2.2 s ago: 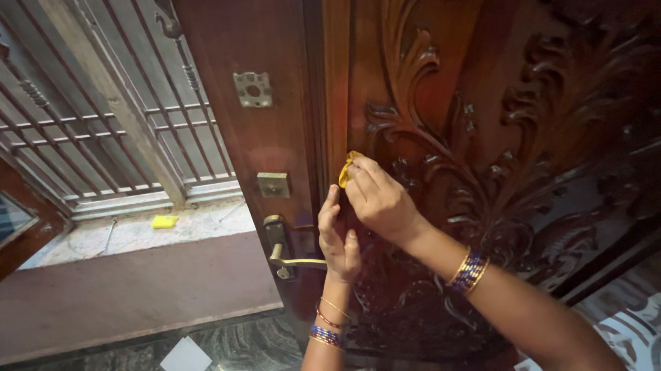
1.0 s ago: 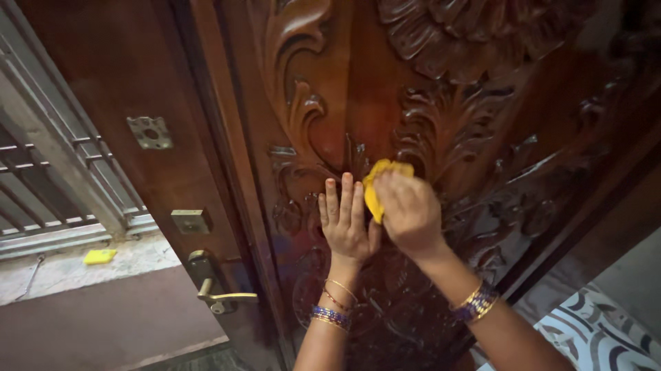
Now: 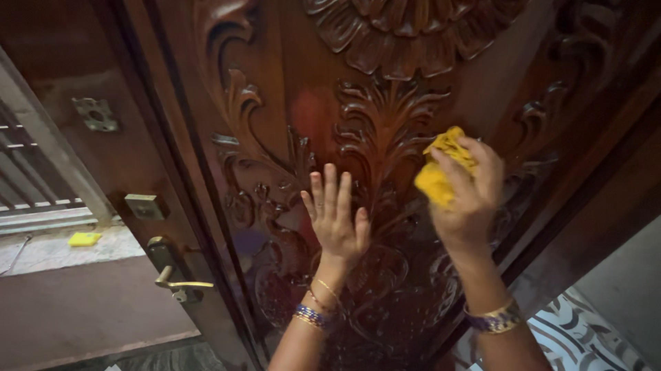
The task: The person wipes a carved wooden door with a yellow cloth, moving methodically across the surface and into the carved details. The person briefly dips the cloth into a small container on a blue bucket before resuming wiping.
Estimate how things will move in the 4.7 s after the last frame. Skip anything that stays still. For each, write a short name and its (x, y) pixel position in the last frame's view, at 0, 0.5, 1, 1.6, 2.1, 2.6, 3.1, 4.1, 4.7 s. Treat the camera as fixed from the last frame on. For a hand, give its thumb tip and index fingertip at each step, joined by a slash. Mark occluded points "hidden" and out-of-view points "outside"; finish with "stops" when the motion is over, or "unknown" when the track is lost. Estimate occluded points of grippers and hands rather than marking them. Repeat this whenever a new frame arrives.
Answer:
larger yellow cloth: (443, 165) (399, 176) (399, 201) (409, 181) (399, 180) (393, 183) (452, 126) (514, 96) (506, 133)
left hand: (357, 205)/(342, 173) (357, 202)/(350, 171) (360, 206)/(349, 173) (362, 206)/(351, 173) (362, 206)/(352, 172) (362, 207)/(350, 174) (360, 207)/(348, 175) (413, 207)/(412, 173) (411, 209)/(409, 174)
right hand: (426, 177)/(435, 154) (388, 191)/(387, 174) (410, 210)/(395, 199) (424, 201)/(418, 183) (401, 197)/(398, 179) (404, 190)/(395, 177) (457, 125)/(459, 124) (513, 122)/(506, 101) (526, 149)/(519, 128)

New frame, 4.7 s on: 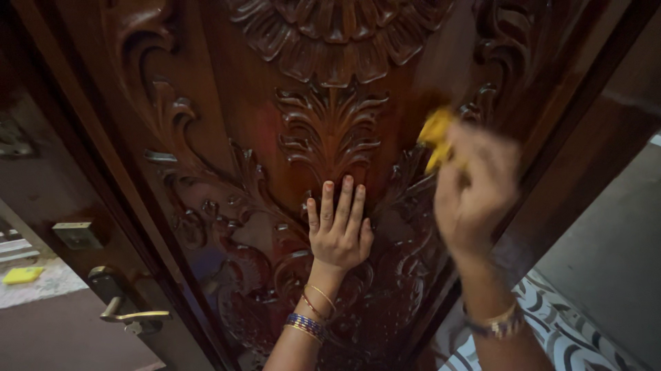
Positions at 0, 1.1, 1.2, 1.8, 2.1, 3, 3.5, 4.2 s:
larger yellow cloth: (438, 137) (385, 158) (367, 186) (343, 198) (356, 217) (346, 219) (292, 185) (293, 349)
left hand: (364, 217)/(358, 183) (338, 228)/(324, 199) (328, 226)/(315, 198) (328, 238)/(322, 211) (324, 240)/(320, 212) (300, 254)/(313, 228) (261, 273)/(263, 245) (272, 346)/(270, 318)
right hand: (458, 150)/(449, 132) (374, 174)/(373, 165) (355, 200)/(356, 189) (349, 218)/(343, 205) (364, 224)/(358, 210) (340, 241)/(341, 221) (296, 202)/(291, 181) (305, 345)/(301, 330)

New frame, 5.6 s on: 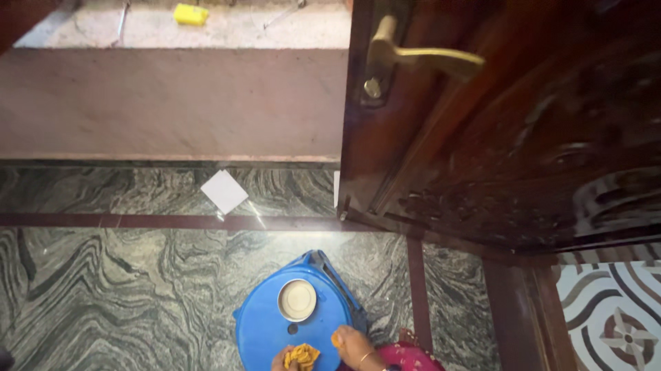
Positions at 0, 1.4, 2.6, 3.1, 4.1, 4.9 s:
right hand: (325, 335)/(322, 321) (446, 258)/(449, 242) unknown

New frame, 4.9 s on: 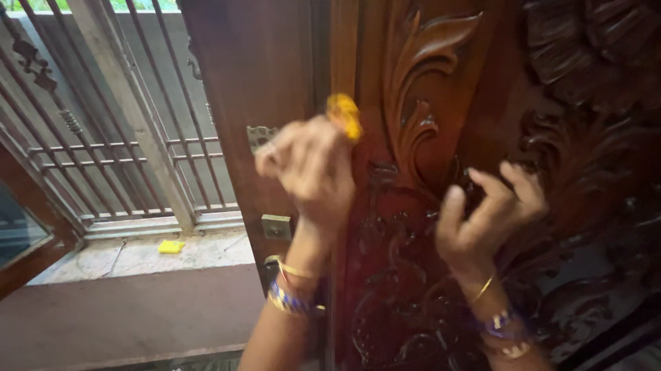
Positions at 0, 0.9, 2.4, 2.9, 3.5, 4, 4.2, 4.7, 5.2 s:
small orange-yellow cloth: (344, 115) (319, 24) hidden (314, 125) (293, 105) (305, 135) outside (279, 101) (266, 189)
left hand: (342, 132)/(343, 123) (301, 54)/(318, 39) unknown
right hand: (452, 185)/(473, 166) (411, 161)/(439, 133) (414, 164)/(441, 134) (415, 163)/(442, 133) (413, 164)/(441, 134) (413, 166)/(440, 138) (413, 164)/(439, 136) (414, 165)/(442, 134) (416, 164)/(444, 132)

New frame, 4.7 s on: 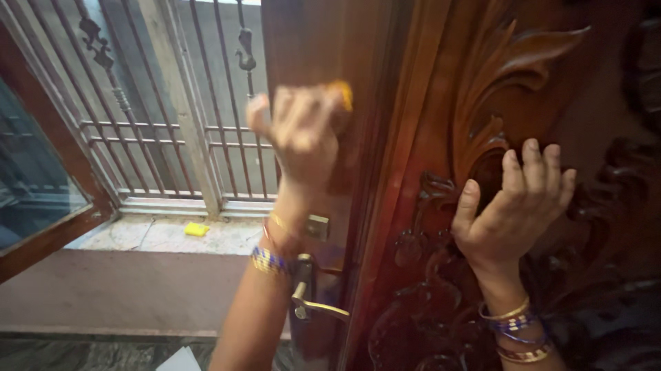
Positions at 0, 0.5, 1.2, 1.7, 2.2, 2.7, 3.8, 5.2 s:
small orange-yellow cloth: (340, 97) (310, 186) (295, 159) (326, 116) (334, 118) (350, 128) (283, 158) (302, 233)
left hand: (316, 95)/(334, 89) (300, 180)/(304, 171) (289, 159)/(285, 153) (315, 116)/(316, 111) (324, 122)/(324, 118) (333, 138)/(341, 128) (282, 170)/(282, 164) (303, 239)/(299, 238)

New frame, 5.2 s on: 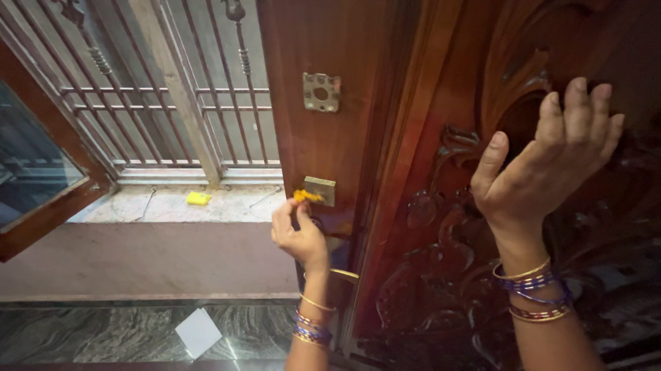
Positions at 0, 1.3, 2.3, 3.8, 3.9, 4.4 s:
small orange-yellow cloth: (306, 196) (351, 175) (357, 225) (351, 202) (350, 185) (347, 193)
left hand: (307, 203)/(302, 201) (338, 193)/(339, 176) (343, 232)/(345, 227) (338, 209)/(343, 198) (337, 200)/(343, 188) (335, 201)/(339, 190)

